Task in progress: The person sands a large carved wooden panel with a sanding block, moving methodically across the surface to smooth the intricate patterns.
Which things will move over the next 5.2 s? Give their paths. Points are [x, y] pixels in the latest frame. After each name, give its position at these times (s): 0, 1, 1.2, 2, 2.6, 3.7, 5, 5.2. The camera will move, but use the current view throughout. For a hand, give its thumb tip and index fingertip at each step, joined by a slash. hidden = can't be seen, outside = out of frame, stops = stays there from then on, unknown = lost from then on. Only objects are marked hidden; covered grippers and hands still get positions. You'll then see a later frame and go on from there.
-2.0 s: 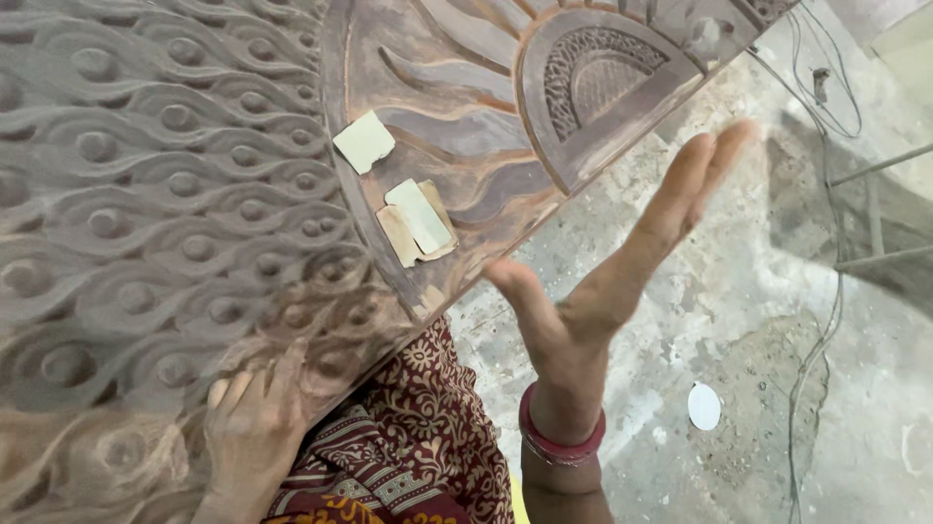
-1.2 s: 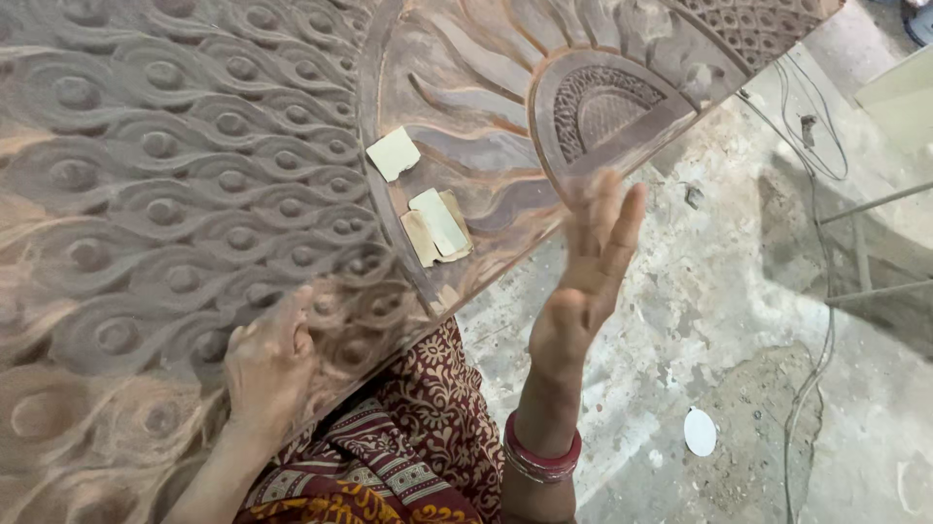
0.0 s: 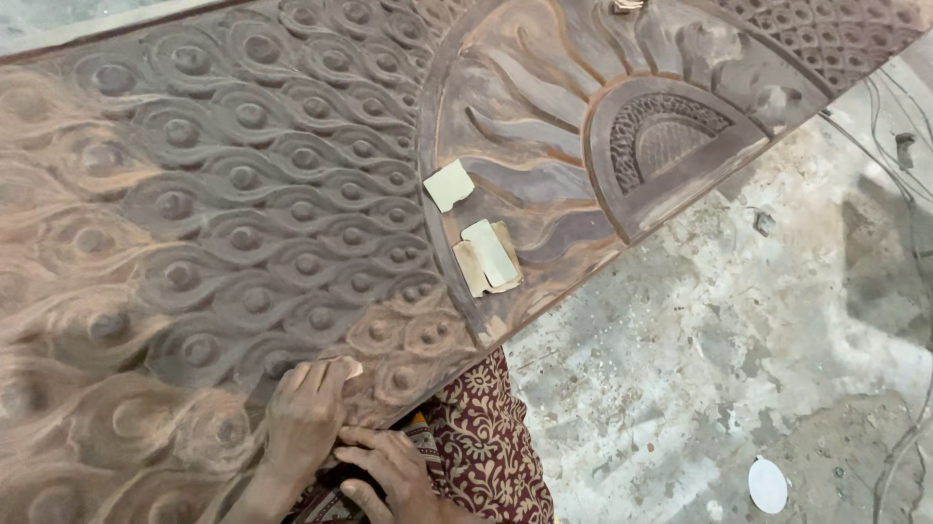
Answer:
small folded piece of sandpaper: [350, 368] [348, 373] [359, 360] [312, 370] [351, 340] [341, 373] [366, 346] [365, 379]
left hand: [341, 392]/[337, 382] [343, 380]/[341, 381] [353, 381]/[352, 367] [317, 380]/[305, 373] [354, 345]/[345, 341] [341, 368]/[342, 364] [351, 369]/[355, 359] [367, 404]/[360, 381]
right hand: [345, 492]/[347, 460] [314, 509]/[307, 502] [313, 516]/[306, 509] [338, 502]/[332, 498] [347, 484]/[344, 476] [346, 492]/[338, 485] stops

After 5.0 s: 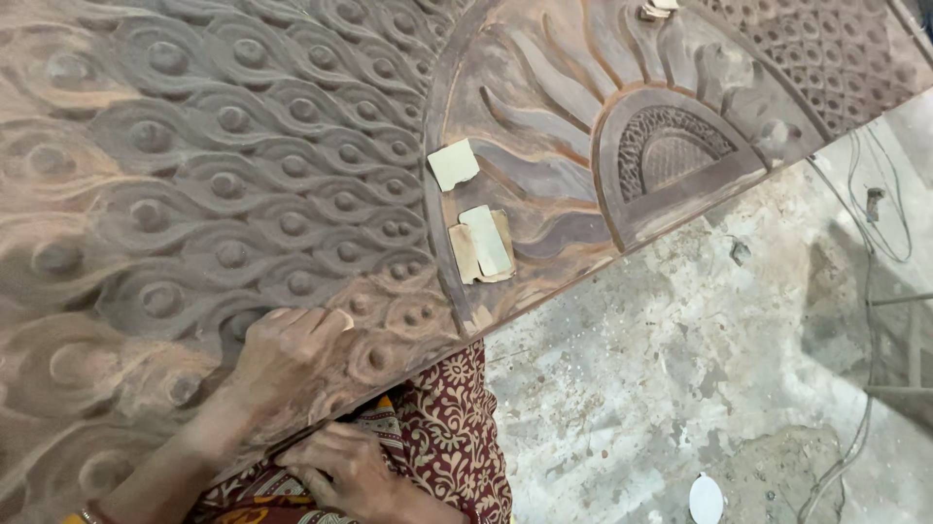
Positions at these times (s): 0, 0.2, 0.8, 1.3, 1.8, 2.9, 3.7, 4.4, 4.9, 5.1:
small folded piece of sandpaper: [343, 319] [338, 353] [332, 347] [319, 334] [302, 352] [320, 359] [287, 384] [286, 373] [309, 332] [305, 380]
left hand: [324, 341]/[330, 331] [337, 379]/[333, 355] [322, 368]/[326, 334] [315, 355]/[314, 335] [311, 346]/[302, 334] [305, 358]/[307, 347] [298, 375]/[300, 356] [295, 362]/[283, 357] [296, 353]/[288, 339] [320, 371]/[316, 344]
right hand: [302, 465]/[291, 458] [303, 463]/[294, 457] [392, 401]/[363, 387] [674, 435]/[647, 286] [325, 448]/[326, 430] [567, 381]/[455, 263] [320, 461]/[260, 489] [269, 503]/[241, 507] [616, 380]/[534, 313] [663, 508]/[669, 347]

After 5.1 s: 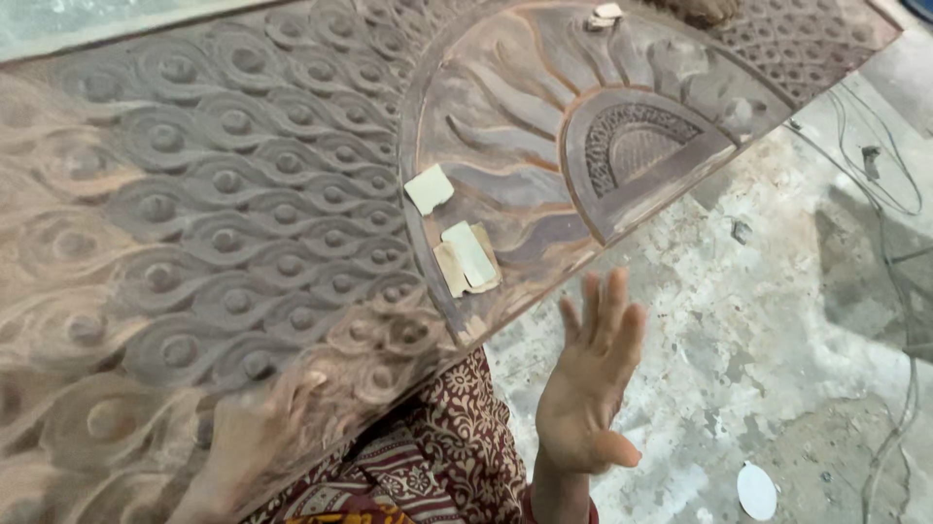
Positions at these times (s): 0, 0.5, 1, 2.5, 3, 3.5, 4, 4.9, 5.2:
small folded piece of sandpaper: [313, 378] [299, 362] [334, 325] [315, 339] [316, 337] [299, 365] [342, 372] [314, 363] [352, 363]
left hand: [327, 370]/[320, 344] [308, 365]/[293, 364] [322, 352]/[313, 342] [343, 446]/[325, 373] [340, 443]/[333, 380] [333, 441]/[344, 391] [297, 465]/[305, 418] [311, 450]/[321, 408] [312, 443]/[316, 396]
right hand: [630, 443]/[632, 298] [376, 467]/[345, 428] [342, 481]/[334, 444] [331, 348]/[321, 337] [323, 349]/[313, 343] [324, 362]/[313, 355] [350, 367]/[334, 358] [325, 360]/[315, 353] [365, 349]/[354, 344]

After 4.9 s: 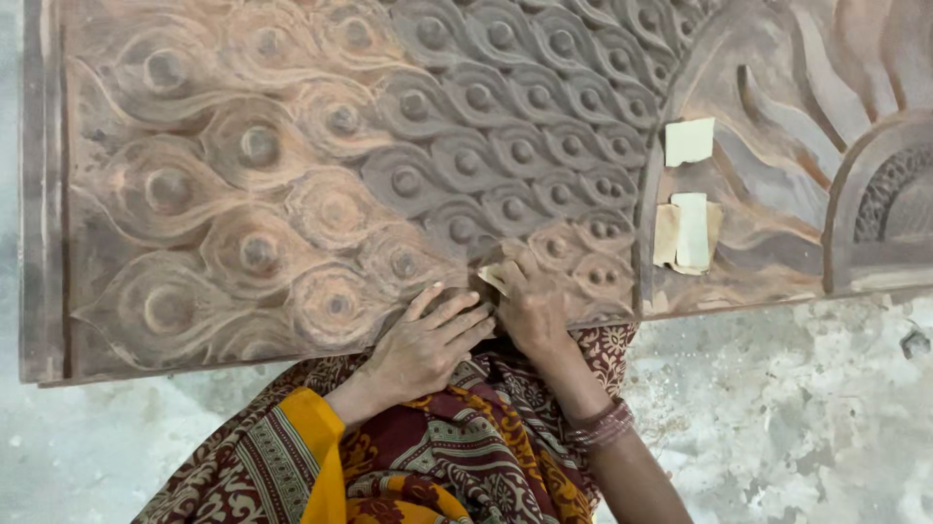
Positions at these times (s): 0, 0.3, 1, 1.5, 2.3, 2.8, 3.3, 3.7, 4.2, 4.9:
small folded piece of sandpaper: [493, 277] [519, 292] [528, 265] [527, 245] [685, 308] [530, 242] [553, 235] [575, 237] [530, 244] [518, 234]
left hand: [458, 351]/[484, 320] [470, 348]/[494, 311] [501, 373]/[519, 299] [494, 352]/[505, 293] [504, 354]/[512, 288] [503, 355]/[509, 299] [499, 362]/[517, 301] [504, 360]/[523, 301] [499, 366]/[517, 307] [500, 377]/[516, 318]
right hand: [502, 279]/[500, 269] [536, 284]/[530, 276] [540, 269]/[531, 247] [539, 262]/[537, 240] [666, 287]/[667, 281] [528, 248]/[529, 227] [536, 244]/[534, 232] [556, 236]/[562, 236] [525, 249]/[521, 237] [516, 256]/[520, 249]

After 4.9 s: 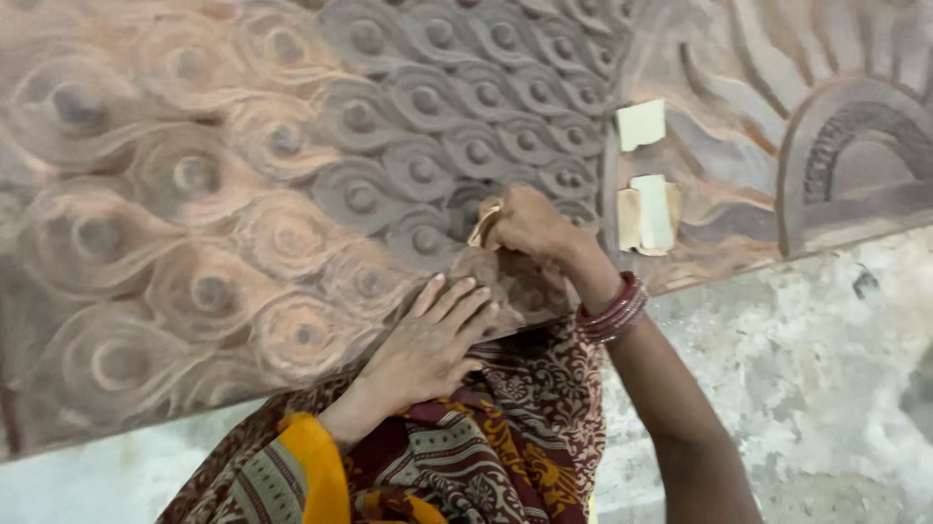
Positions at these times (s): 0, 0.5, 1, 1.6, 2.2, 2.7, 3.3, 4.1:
small folded piece of sandpaper: [485, 221] [518, 214] [495, 234] [511, 207] [422, 181] [455, 219] [426, 206] [429, 200]
left hand: [477, 369]/[489, 308] [479, 329]/[478, 285] [475, 352]/[478, 285] [461, 354]/[457, 282] [457, 351]/[439, 275] [455, 354]/[438, 278] [456, 348]/[446, 274] [452, 344]/[445, 274]
right hand: [485, 244]/[488, 236] [505, 224]/[504, 220] [481, 229]/[484, 224] [490, 217]/[497, 213] [418, 194]/[436, 185] [430, 210]/[446, 204] [427, 207]/[434, 196] [428, 208]/[439, 193]

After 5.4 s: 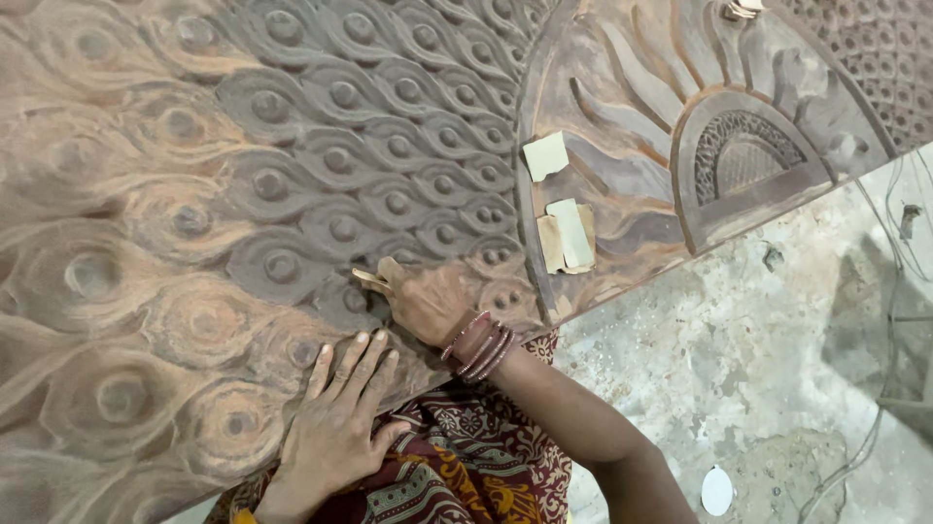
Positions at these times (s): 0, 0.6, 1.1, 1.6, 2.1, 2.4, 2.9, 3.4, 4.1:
small folded piece of sandpaper: [373, 278] [369, 275] [345, 265] [353, 278] [351, 280] [386, 296] [378, 277] [369, 284] [341, 302]
left hand: [407, 426]/[389, 354] [403, 425]/[385, 352] [412, 430]/[395, 356] [417, 436]/[395, 361] [412, 444]/[392, 365] [411, 442]/[392, 365] [414, 436]/[395, 368] [413, 438]/[393, 363] [417, 436]/[406, 377]
right hand: [393, 288]/[395, 279] [386, 286]/[390, 275] [367, 277]/[371, 266] [356, 278]/[369, 272] [344, 285]/[362, 275] [374, 290]/[397, 289] [387, 283]/[405, 279] [353, 282]/[367, 277] [340, 311]/[358, 306]

